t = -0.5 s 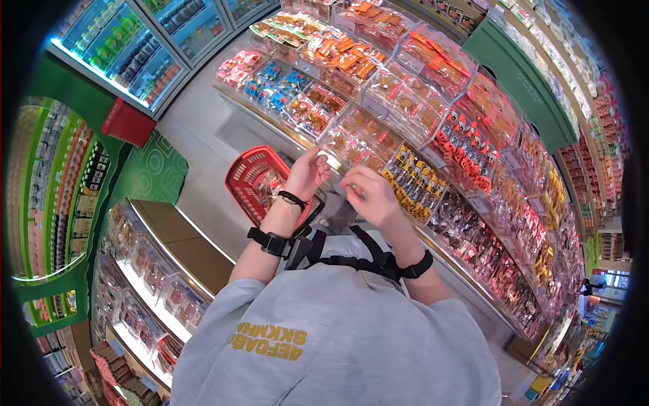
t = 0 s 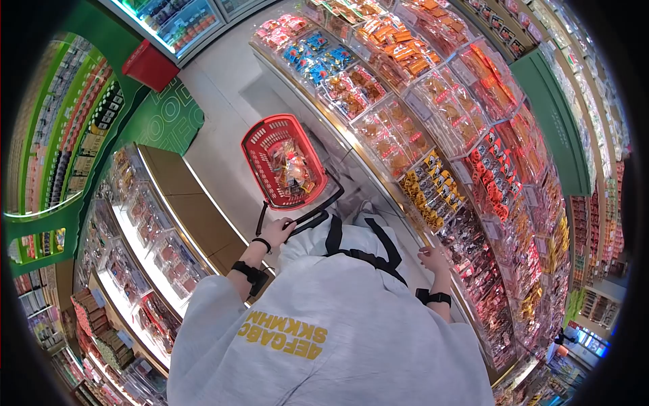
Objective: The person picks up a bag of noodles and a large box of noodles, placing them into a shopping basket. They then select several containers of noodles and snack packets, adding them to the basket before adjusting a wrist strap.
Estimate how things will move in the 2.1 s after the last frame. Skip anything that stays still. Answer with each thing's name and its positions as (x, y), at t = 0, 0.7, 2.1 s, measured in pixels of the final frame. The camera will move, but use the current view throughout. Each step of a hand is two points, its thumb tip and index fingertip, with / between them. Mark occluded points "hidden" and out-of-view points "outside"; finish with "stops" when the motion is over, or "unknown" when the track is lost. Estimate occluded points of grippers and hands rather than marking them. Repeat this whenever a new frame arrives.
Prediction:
red shopping basket with black handle: (284, 162) (276, 165) (297, 170)
left hand: (295, 225)/(291, 223) (267, 233)/(264, 231) (282, 226)/(275, 230)
right hand: (419, 255)/(421, 250) (412, 231)/(411, 228) (396, 257)/(399, 255)

